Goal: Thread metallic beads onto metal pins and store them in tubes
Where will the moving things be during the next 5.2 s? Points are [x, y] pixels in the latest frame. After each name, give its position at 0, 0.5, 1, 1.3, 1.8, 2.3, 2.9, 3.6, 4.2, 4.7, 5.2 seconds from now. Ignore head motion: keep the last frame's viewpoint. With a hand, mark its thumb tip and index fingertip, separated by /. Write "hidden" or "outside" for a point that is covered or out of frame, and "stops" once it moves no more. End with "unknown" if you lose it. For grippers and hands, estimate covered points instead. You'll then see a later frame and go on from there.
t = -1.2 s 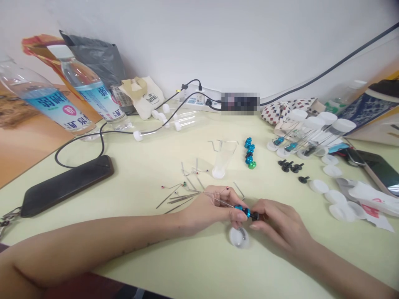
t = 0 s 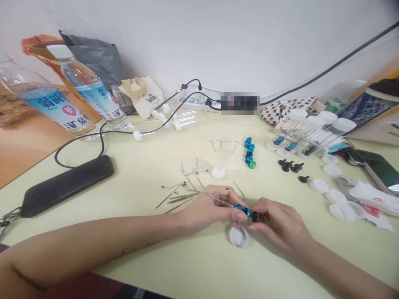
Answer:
right hand: [252, 224]/[253, 218] [256, 228]/[257, 225] [250, 220]/[254, 219] [254, 222]/[255, 221] [254, 229]/[255, 221] [251, 226]/[254, 220] [252, 224]/[254, 221] [251, 223]/[254, 217] [256, 224]/[253, 216] [252, 224]/[252, 213] [259, 220]/[256, 225]

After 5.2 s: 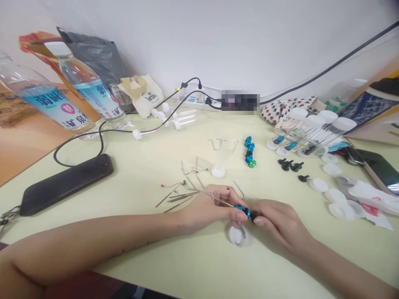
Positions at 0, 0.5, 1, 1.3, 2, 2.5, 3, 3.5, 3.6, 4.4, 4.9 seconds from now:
right hand: [259, 219]/[256, 224] [252, 222]/[253, 215] [258, 221]/[255, 222] [254, 220]/[253, 218] [253, 222]/[253, 219] [255, 224]/[255, 222] [252, 224]/[255, 222] [250, 221]/[253, 216] [252, 221]/[254, 218] [253, 218]/[255, 216] [251, 220]/[254, 218]

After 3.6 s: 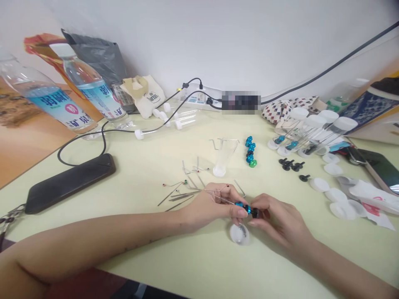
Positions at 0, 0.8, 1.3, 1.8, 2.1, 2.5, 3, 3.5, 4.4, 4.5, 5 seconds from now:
right hand: [253, 220]/[254, 217] [254, 217]/[255, 215] [252, 219]/[255, 217] [252, 220]/[256, 217] [254, 220]/[257, 220] [255, 221]/[256, 220] [254, 221]/[256, 220] [253, 220]/[256, 218] [257, 218]/[256, 219] [260, 215]/[258, 222] [249, 214]/[254, 214]

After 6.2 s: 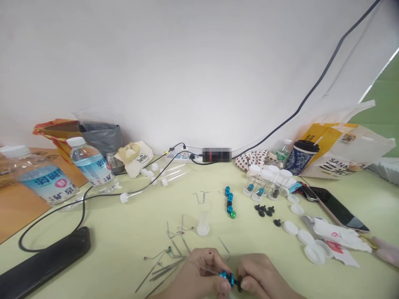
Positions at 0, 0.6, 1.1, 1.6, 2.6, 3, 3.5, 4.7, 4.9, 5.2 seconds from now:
blue metallic bead on metal pin: [228, 277] [227, 272] [226, 268] [227, 270] [225, 265] stops
black thumb screw: [239, 283] [239, 276] [239, 276] [239, 276] [236, 270] [235, 267] stops
left hand: [233, 286]/[224, 275] [226, 274]/[226, 272] [225, 270]/[226, 268] [226, 271]/[226, 270] [224, 265]/[225, 265] [225, 266]/[225, 268] [224, 263]/[224, 263] stops
right hand: [244, 286]/[242, 288] [233, 288]/[236, 279] unknown

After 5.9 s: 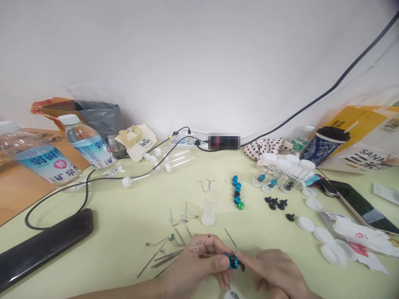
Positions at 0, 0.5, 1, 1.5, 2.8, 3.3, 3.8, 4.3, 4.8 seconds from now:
blue metallic bead on metal pin: [232, 262] [232, 263] [232, 259] [232, 262] [231, 254] [233, 261] [232, 261] [237, 263] [238, 268]
black thumb screw: [242, 266] [242, 267] [240, 260] [241, 265] [238, 254] [240, 263] [239, 265] [243, 264] [242, 261]
left hand: [231, 261]/[230, 260] [230, 262]/[230, 261] [230, 258]/[231, 259] [230, 260]/[231, 261] [228, 253]/[230, 254] [231, 260]/[231, 261] [230, 258]/[230, 260] [235, 265]/[235, 263] [238, 269]/[238, 264]
right hand: outside/[238, 258] outside/[235, 279] outside/[235, 269] [270, 294]/[237, 279] outside/[230, 263] [268, 292]/[231, 251] outside/[237, 258] [252, 262]/[245, 274] [241, 262]/[245, 272]

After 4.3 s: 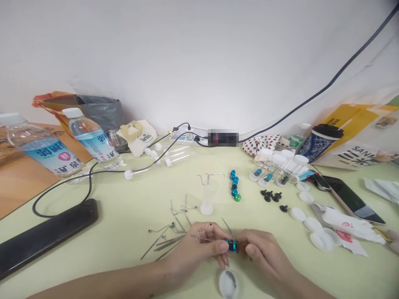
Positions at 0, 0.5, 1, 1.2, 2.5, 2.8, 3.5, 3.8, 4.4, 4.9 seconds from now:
black thumb screw: [238, 247] [236, 244] [235, 242] [235, 241] [240, 251] stops
left hand: [230, 246]/[230, 246] [232, 249]/[232, 246] [227, 246]/[228, 244] [228, 246]/[229, 243] [231, 254]/[230, 251] stops
right hand: [245, 244]/[239, 256] [236, 245]/[239, 254] [237, 243]/[234, 246] [234, 245]/[234, 249] [236, 261]/[237, 266] [235, 259]/[235, 265] [236, 260]/[236, 264] [235, 262]/[237, 261] [235, 260]/[237, 264] [236, 259]/[237, 261]

